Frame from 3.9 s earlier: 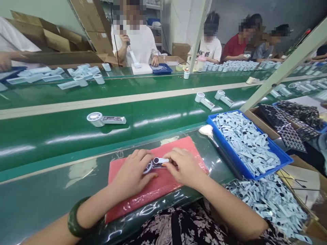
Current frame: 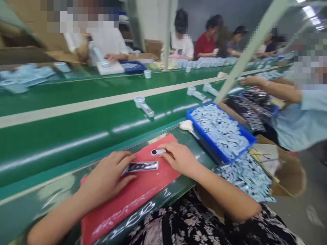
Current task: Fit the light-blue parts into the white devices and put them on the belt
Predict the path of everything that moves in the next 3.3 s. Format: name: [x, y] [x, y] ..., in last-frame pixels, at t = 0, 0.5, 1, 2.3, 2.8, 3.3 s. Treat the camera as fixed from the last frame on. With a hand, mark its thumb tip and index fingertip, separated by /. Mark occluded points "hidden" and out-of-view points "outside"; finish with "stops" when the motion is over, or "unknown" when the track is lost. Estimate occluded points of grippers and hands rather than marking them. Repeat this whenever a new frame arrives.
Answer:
white magnifier-shaped device: [137, 167] [131, 171] [137, 183] [122, 113] stops
light-blue plastic part: [159, 152] [140, 168] [142, 179] [123, 114] stops
left hand: [135, 173]/[135, 162] [128, 170]/[134, 167] [132, 184]/[135, 178] [76, 127]/[90, 121] unknown
right hand: [160, 155]/[155, 151] [136, 171]/[137, 169] [139, 186]/[133, 174] [207, 116]/[207, 115] [164, 157]/[159, 152] [168, 150]/[165, 150]

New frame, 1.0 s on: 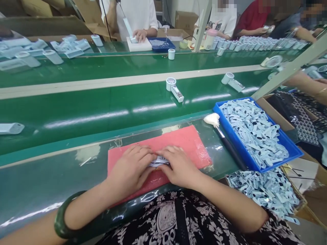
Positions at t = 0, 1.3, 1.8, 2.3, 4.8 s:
white magnifier-shaped device: [156, 162] [169, 89] stops
white magnifier-shaped device: hidden hidden hidden [123, 131] [141, 92]
light-blue plastic part: [159, 160] [172, 89] stops
light-blue plastic part: hidden hidden [185, 142] [185, 139] [142, 94]
left hand: [155, 164]/[157, 159] [110, 100]/[121, 96] unknown
right hand: [159, 166]/[155, 154] [242, 112]/[241, 112] [185, 146]/[180, 139] [190, 140]/[186, 139] [237, 114]/[233, 112]

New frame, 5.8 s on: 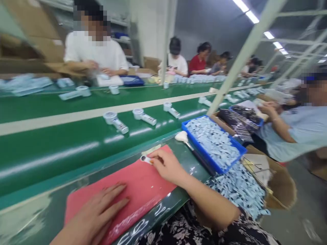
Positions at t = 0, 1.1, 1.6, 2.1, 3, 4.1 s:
white magnifier-shaped device: hidden hidden hidden outside [134, 180] [132, 190]
white magnifier-shaped device: hidden hidden hidden outside [7, 158] [7, 158]
light-blue plastic part: [147, 160] hidden hidden hidden [144, 172] [136, 186]

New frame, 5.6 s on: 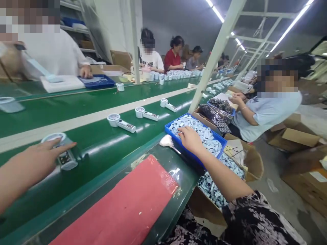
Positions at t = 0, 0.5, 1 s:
right hand: [178, 134]/[176, 130] [174, 130]/[173, 126] [153, 182]/[150, 180]

